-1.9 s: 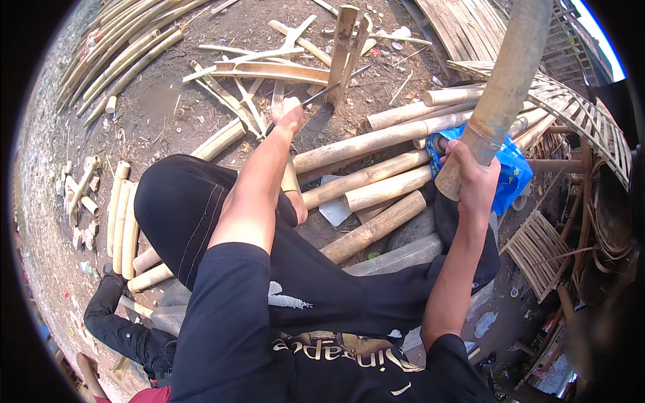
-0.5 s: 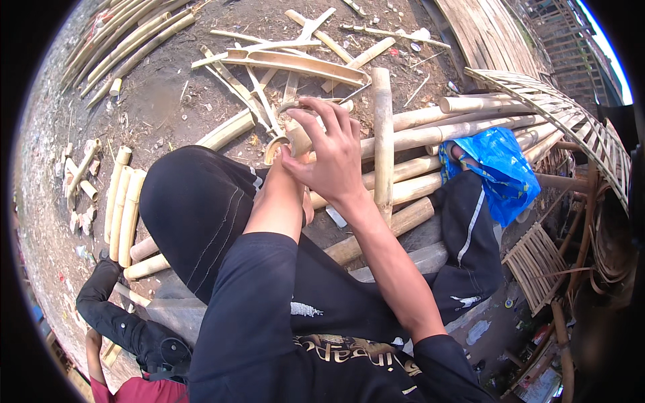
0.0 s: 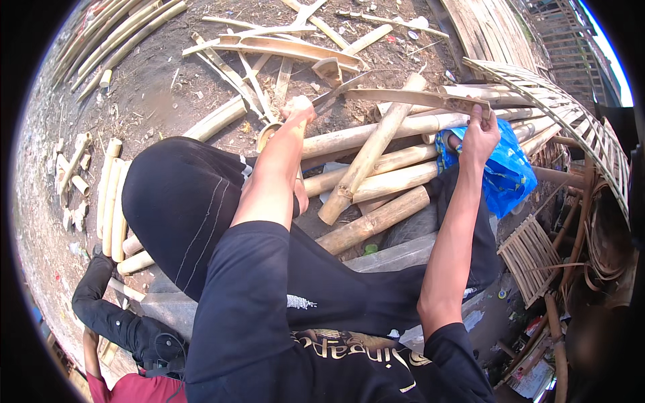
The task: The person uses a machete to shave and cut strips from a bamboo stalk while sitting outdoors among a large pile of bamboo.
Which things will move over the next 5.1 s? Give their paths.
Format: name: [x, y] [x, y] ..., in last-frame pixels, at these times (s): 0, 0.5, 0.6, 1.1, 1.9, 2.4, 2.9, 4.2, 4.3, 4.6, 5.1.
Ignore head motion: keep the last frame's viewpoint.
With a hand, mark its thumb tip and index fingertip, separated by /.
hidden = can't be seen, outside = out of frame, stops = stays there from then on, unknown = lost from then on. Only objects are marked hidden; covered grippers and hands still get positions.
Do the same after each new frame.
machete with black handle: [333, 96] [335, 79] [341, 66] [339, 87] [334, 111] [352, 36] [405, 53] [335, 140] [340, 125] [382, 72] [382, 111]
flat split bamboo slat: [418, 99] [417, 104] [418, 101] [418, 101] [429, 126] [459, 114] [464, 123] [466, 127] [460, 128] [455, 112] [473, 124]
left hand: [309, 112]/[304, 111] [308, 105]/[303, 103] [316, 97]/[309, 96] [317, 112]/[312, 109] [304, 119]/[300, 119] [335, 67]/[322, 73] [388, 97]/[372, 105] [336, 155]/[316, 168] [324, 142]/[307, 158] [358, 127]/[341, 150] [350, 138]/[326, 156]
right hand: [475, 105]/[474, 102] [468, 114]/[467, 112] [466, 107]/[465, 106] [470, 107]/[467, 108] [477, 123]/[473, 125] [524, 136]/[519, 135] [509, 144]/[506, 142] [566, 146]/[563, 148] [568, 147]/[566, 148] [577, 129]/[572, 127] [566, 141]/[563, 138]

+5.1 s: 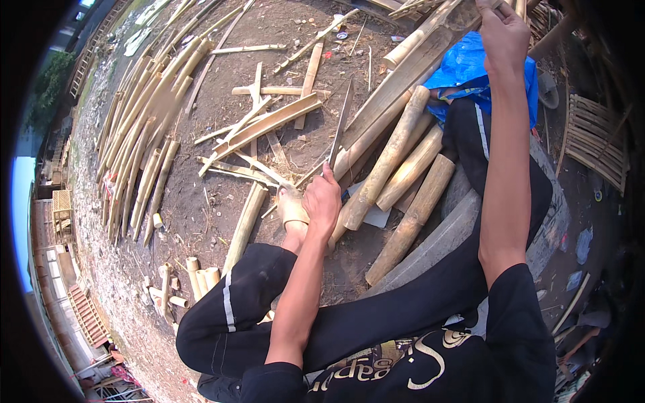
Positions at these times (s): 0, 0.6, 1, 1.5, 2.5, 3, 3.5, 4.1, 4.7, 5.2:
machete with black handle: [341, 126] [335, 167] [312, 136] [379, 102] [340, 150] [356, 160] [348, 142] [357, 149] [361, 142] [355, 133]
flat split bamboo slat: [408, 73] [444, 116] [455, 111] [450, 121] [450, 138] [410, 146] [404, 145] [398, 148] [406, 148] [410, 140]
left hand: [328, 166]/[328, 189] [332, 172]/[332, 187] [311, 149]/[302, 174] [372, 103]/[381, 128] [355, 191]/[353, 201] [368, 202]/[366, 218] [364, 185]/[363, 202] [370, 198]/[369, 209] [379, 195]/[379, 207] [373, 184]/[371, 197]
right hand: outside [519, 86]/[516, 74] [513, 83]/[511, 79] [520, 93]/[518, 86] [544, 115]/[524, 105] [517, 127]/[484, 148] [548, 129]/[497, 153] [537, 120]/[483, 149] [548, 111]/[499, 141] [563, 87]/[525, 128]

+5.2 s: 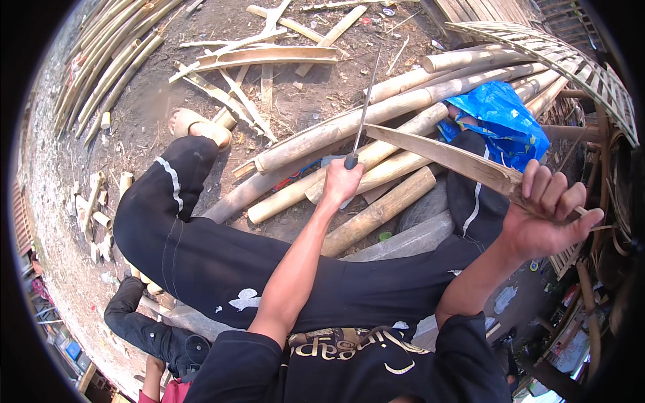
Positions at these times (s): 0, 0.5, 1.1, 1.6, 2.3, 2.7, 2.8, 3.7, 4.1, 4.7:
machete with black handle: [365, 109] [340, 118] [262, 49] [341, 27] [358, 34] [348, 27] [339, 21] [315, 25] outside [323, 1]
short round bamboo log: [381, 149] [381, 149] [381, 149] [381, 149] [381, 149] [381, 149] [381, 149] [381, 149] [381, 149] [401, 160]
flat split bamboo slat: [459, 161] [407, 95] [354, 44] [352, 44] [346, 44] [340, 42] [339, 41] [348, 43] [343, 33] [335, 31]
left hand: [358, 167]/[352, 178] [343, 168]/[340, 178] [282, 118]/[269, 136] [339, 120]/[320, 140] [346, 120]/[329, 135] [334, 113]/[315, 128] [330, 110]/[314, 125] [306, 104]/[277, 111] [278, 69]/[248, 70] [295, 74]/[273, 74]

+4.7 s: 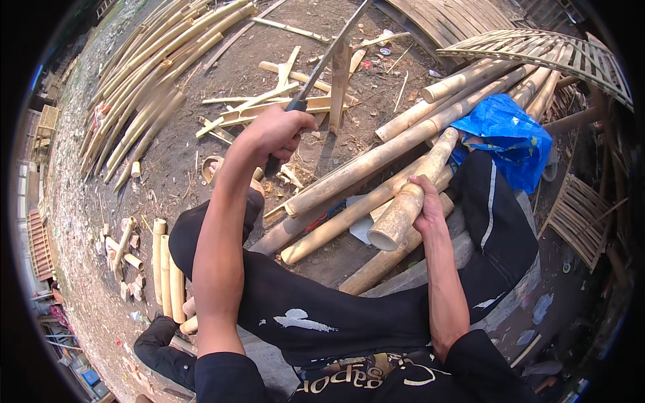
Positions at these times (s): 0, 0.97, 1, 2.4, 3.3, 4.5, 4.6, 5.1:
machete with black handle: [324, 60] [335, 87] [338, 86] [320, 86] [321, 64] [318, 47] [315, 48] [302, 68]
short round bamboo log: [415, 189] [534, 59] [518, 39] [508, 15] [427, 214] hidden outside [408, 60]
flat split bamboo slat: [339, 86] [329, 90] [331, 92] [326, 92] [332, 88] [325, 77] [325, 77] [315, 89]
left hand: [313, 126]/[295, 128] [322, 153]/[309, 161] [324, 155]/[311, 163] [299, 144]/[291, 148] [269, 101]/[256, 104] [265, 94]/[260, 92] [261, 96]/[257, 93] [242, 111]/[241, 107]
right hand: [413, 175]/[405, 177] [512, 10]/[520, 7] [502, 4]/outside [476, 13]/[490, 11] [440, 230]/[415, 229] unknown

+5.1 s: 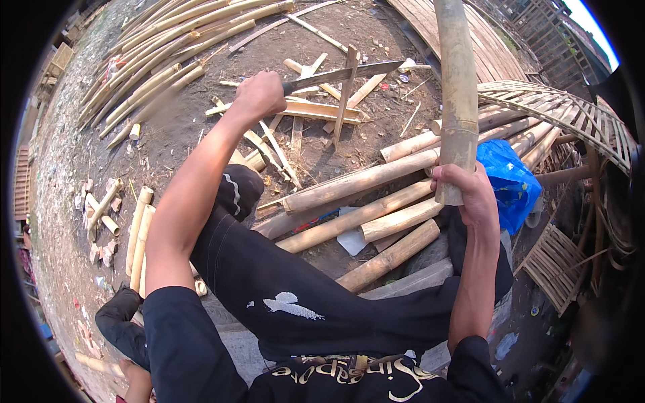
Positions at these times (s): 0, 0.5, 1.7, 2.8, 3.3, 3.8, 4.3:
machete with black handle: [338, 75] [336, 86] [311, 117] [370, 117] [380, 112] [361, 111] [360, 111]
short round bamboo log: [459, 96] [411, 97] [377, 139] [402, 137] [407, 150] [415, 149] [545, 174]
flat split bamboo slat: [345, 97] [348, 99] [348, 109] [357, 103] [389, 113] [381, 107] [386, 106]
left hand: [272, 99]/[270, 95] [276, 110]/[270, 107] [274, 126]/[270, 124] [338, 118]/[323, 115] [337, 121]/[326, 118] [310, 110]/[306, 106] [309, 115]/[306, 113]
right hand: [440, 169]/[439, 163] [393, 161]/[404, 165] [374, 212]/[377, 213] [369, 216]/[369, 218] [373, 218]/[376, 220] [396, 220]/[396, 222] [520, 152]/[527, 141]

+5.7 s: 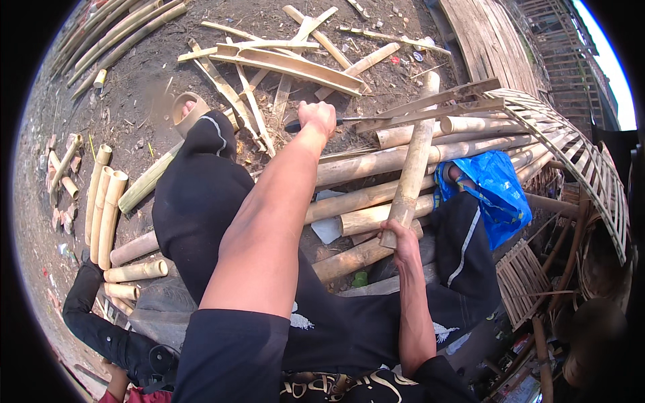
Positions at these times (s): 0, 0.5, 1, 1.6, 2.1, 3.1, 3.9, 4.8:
machete with black handle: [355, 120] [352, 117] [331, 135] [411, 72] [259, 51] [201, 15] [465, 55] [341, 47]
short round bamboo log: [415, 161] [504, 155] [400, 190] [410, 205] [454, 202] [398, 190] [421, 212] [392, 181]
flat split bamboo slat: [428, 111] [425, 98] [384, 102] [428, 149] [387, 106] stops
narrow bamboo strip: [428, 99] [431, 83] [330, 69] [330, 69] [330, 69] [348, 27] [443, 128] hidden
hollow half bamboo section: [290, 65] [290, 65] [290, 65] [290, 65] [290, 65] [370, 23] [595, 251] [389, 137]
left hand: [324, 124]/[324, 123] [318, 123]/[316, 119] [306, 145]/[304, 140] [390, 103]/[380, 101] [267, 83]/[254, 94] [260, 22]/[254, 36] [386, 59]/[385, 62] [317, 97]/[308, 100]
right hand: [386, 224]/[384, 224] [415, 218]/[422, 217] [372, 254]/[369, 253] [388, 252]/[381, 247] [403, 280]/[404, 279] [373, 261]/[370, 259] [390, 261]/[377, 257] [358, 235]/[359, 234]

